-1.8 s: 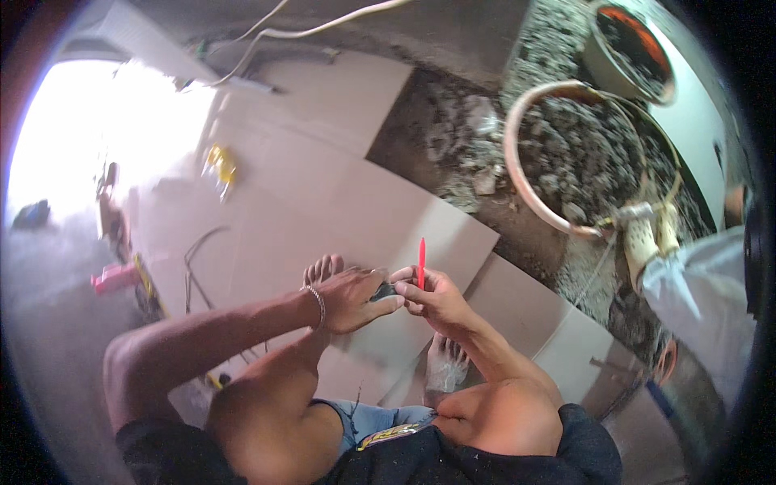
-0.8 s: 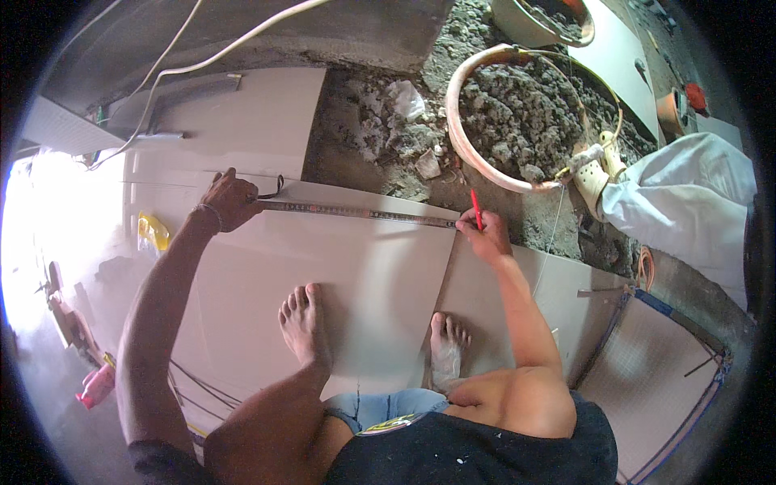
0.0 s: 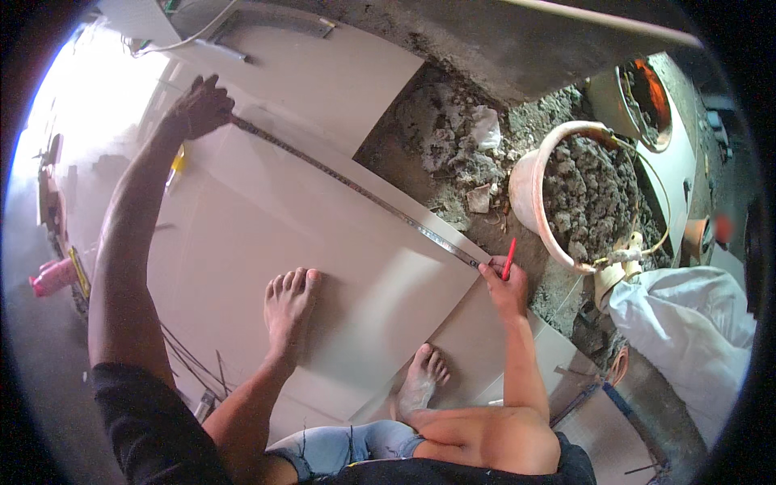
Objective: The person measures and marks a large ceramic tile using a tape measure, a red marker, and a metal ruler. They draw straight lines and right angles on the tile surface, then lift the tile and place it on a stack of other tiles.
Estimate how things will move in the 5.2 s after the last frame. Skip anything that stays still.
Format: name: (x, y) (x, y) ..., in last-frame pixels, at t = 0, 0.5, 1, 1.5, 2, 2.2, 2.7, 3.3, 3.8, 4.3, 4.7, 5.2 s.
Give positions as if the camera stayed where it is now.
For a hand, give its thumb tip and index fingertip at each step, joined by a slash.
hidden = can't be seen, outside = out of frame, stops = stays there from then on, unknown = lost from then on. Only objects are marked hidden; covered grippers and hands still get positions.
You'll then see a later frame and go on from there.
black tape measure with metal blade: (223, 115) (234, 111) (232, 122) (229, 122) (227, 130) (228, 129) (225, 128) (222, 127) (234, 124) (227, 127) stops
red marker: (509, 259) (517, 262) (515, 273) (505, 272) (503, 276) (506, 277) (488, 282) (488, 277) (477, 228) (510, 217) (525, 290) (505, 302)
left hand: (232, 116)/(221, 112) (245, 112)/(236, 106) (236, 118)/(226, 119) (234, 117)/(227, 119) (230, 127)/(223, 126) (226, 131)/(226, 125) (234, 125)/(227, 123) (226, 132)/(222, 124) (235, 128)/(228, 123) (238, 141)/(232, 134) stops
right hand: (481, 267)/(488, 264) (487, 271)/(496, 263) (485, 275)/(496, 269) (480, 280)/(486, 281) (478, 285)/(485, 284) (480, 283)/(487, 283) (467, 284)/(474, 286) (467, 279)/(474, 280) (484, 237)/(475, 223) (504, 221)/(505, 217) (502, 269)/(498, 290) (477, 288)/(485, 290)

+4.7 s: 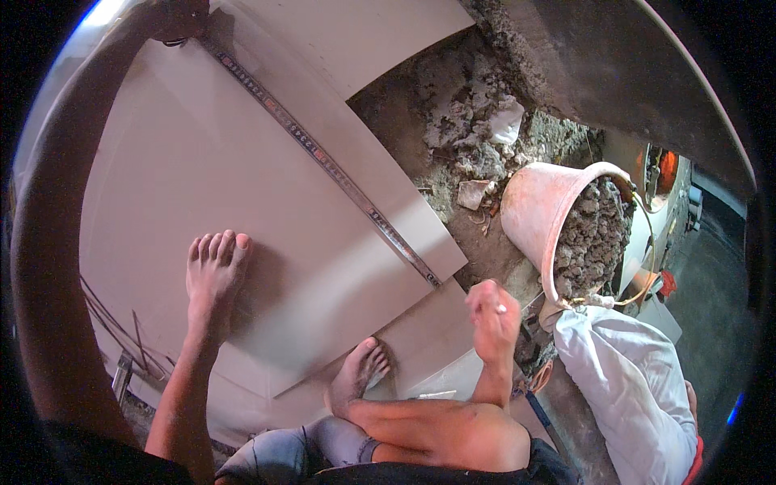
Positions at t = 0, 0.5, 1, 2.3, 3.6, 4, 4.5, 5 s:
black tape measure with metal blade: (194, 29) (195, 30) (206, 25) (214, 30) stops
red marker: (500, 309) (462, 306) (487, 278) (281, 47) stops
left hand: (207, 53)/(203, 43) (202, 53)/(200, 41) (207, 34)/(208, 19) (213, 29)/(210, 25) stops
right hand: (482, 282)/(467, 300) (436, 284)/(443, 287) (532, 220)/(487, 247) (240, 49)/(253, 44) stops

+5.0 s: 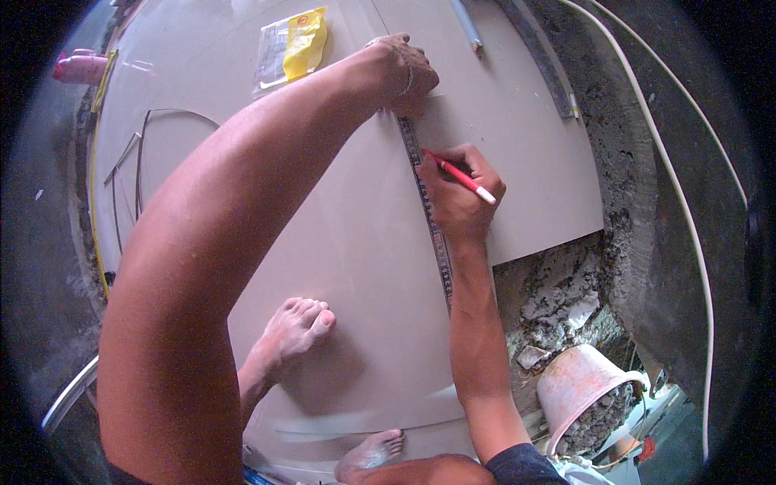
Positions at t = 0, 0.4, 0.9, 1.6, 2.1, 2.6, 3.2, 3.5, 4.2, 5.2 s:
black tape measure with metal blade: (404, 107) (403, 107) (402, 107) (264, 123) (64, 314) (231, 367) (408, 378) (411, 397) (473, 259) (504, 128)
red marker: (461, 177) (460, 177) (462, 175) (524, 374) (517, 478) (443, 400) (424, 383) (423, 393) (477, 228) (501, 100)
left hand: (404, 104)/(398, 97) (406, 107)/(400, 96) (406, 106)/(397, 95) (264, 136)/(255, 118) (71, 322)/(67, 321) (203, 342)/(205, 332) (381, 357)/(383, 358) (398, 378)/(404, 384) (297, 289)/(316, 296) (195, 225)/(191, 230)
right hand: (424, 156)/(438, 158) (424, 156)/(439, 158) (428, 154)/(439, 157) (517, 378)/(514, 364) (485, 466)/(497, 457) (402, 410)/(401, 396) (389, 398)/(404, 380) (393, 409)/(415, 392) (453, 261)/(468, 267) (485, 132)/(519, 130)

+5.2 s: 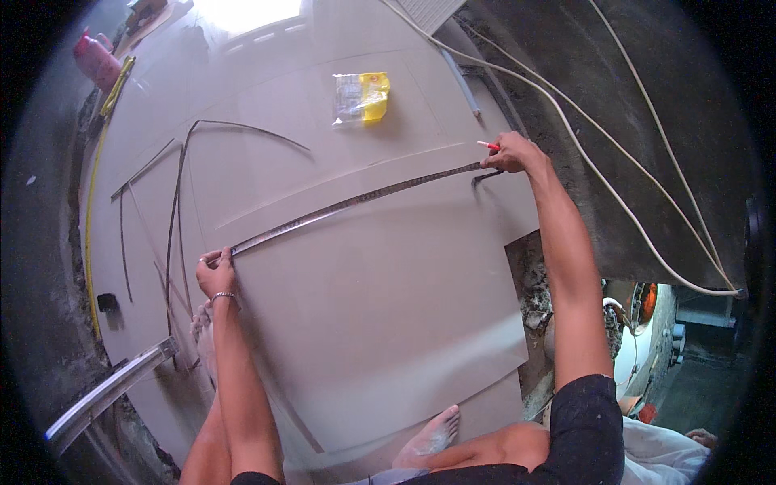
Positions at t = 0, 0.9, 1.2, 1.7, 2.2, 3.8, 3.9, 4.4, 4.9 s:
black tape measure with metal blade: (502, 161) (490, 168) (485, 165) (485, 163) (487, 161) (489, 166) stops
red marker: (491, 147) (484, 150) (481, 145) (484, 140) (492, 144) (498, 188) (492, 206) (488, 210) (489, 189)
left hand: (225, 247)/(218, 253) (306, 214)/(309, 195) (397, 168)/(406, 159) (429, 176)/(435, 166) (429, 176)/(443, 164) (432, 180)/(449, 163) (436, 178)/(454, 162) (441, 176)/(455, 162) (432, 177)/(450, 164)
right hand: (483, 167)/(502, 164) (478, 175)/(493, 163) (474, 168)/(491, 157) (473, 167)/(491, 157) (477, 167)/(488, 153) (490, 171)/(496, 167) (482, 190)/(486, 185) (477, 201)/(483, 194) (476, 178)/(484, 186)

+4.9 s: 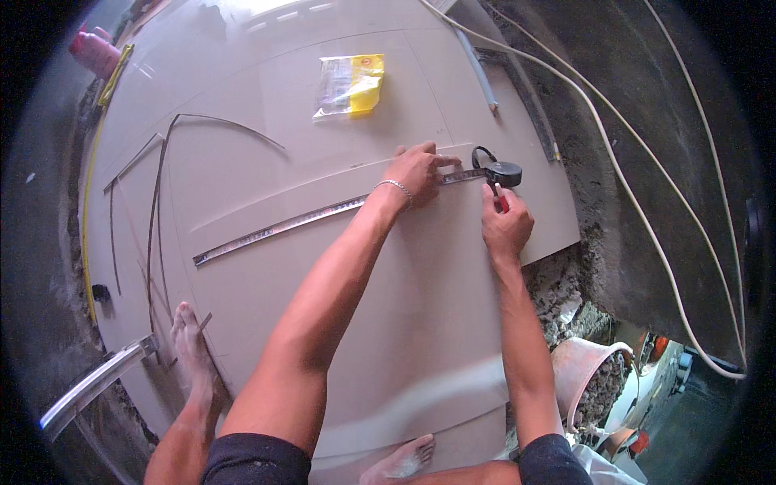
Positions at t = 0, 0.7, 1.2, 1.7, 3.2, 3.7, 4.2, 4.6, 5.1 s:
red marker: (501, 199) (509, 187) (515, 182) (515, 183) (514, 185) (516, 190) (521, 202) (491, 202) (486, 200)
left hand: (434, 180)/(456, 165) (431, 180)/(453, 167) (432, 186)/(453, 173) (435, 187)/(451, 175) (432, 182)/(438, 174) (430, 187)/(438, 175) (438, 181)/(444, 171) (433, 190)/(445, 169) (435, 192)/(447, 165)
right hand: (486, 186)/(495, 195) (487, 174)/(511, 161) (487, 169)/(509, 164) (486, 171)/(510, 162) (483, 176)/(517, 161) (488, 178)/(537, 170) (537, 174)/(508, 182) (462, 193)/(467, 190) (457, 189)/(462, 185)

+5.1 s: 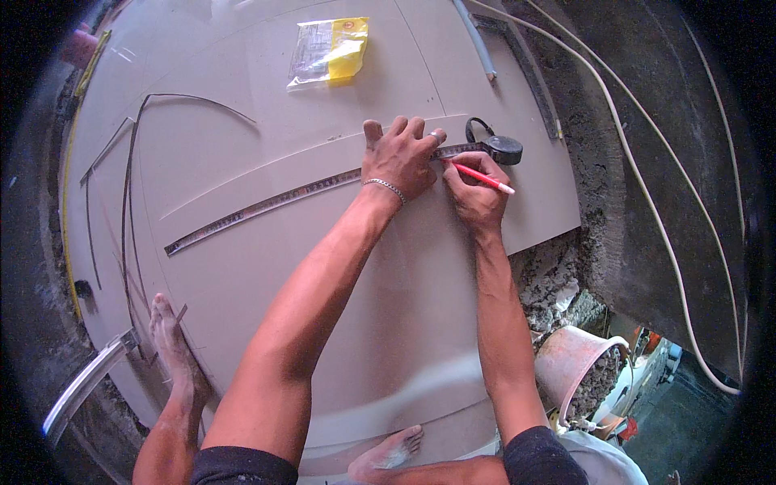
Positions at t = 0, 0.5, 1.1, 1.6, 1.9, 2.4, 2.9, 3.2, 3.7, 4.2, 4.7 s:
red marker: (481, 177) (481, 177) (478, 176) (479, 177) (479, 177) (480, 178) (480, 177) (479, 176) (479, 178) (500, 177) (496, 150)
left hand: (424, 167)/(438, 138) (423, 162)/(439, 141) (427, 159)/(439, 141) (426, 163)/(440, 140) (427, 162)/(439, 141) (427, 161)/(439, 140) (425, 164)/(438, 140) (425, 164)/(439, 140) (426, 161)/(438, 140) (423, 164)/(439, 140) (408, 158)/(424, 140)
right hand: (448, 165)/(455, 160) (447, 165)/(455, 160) (446, 164)/(453, 160) (446, 164)/(453, 160) (447, 165)/(453, 161) (446, 166)/(453, 162) (446, 166)/(453, 162) (447, 165)/(453, 162) (446, 165)/(453, 163) (475, 163)/(473, 166) (508, 166)/(492, 136)

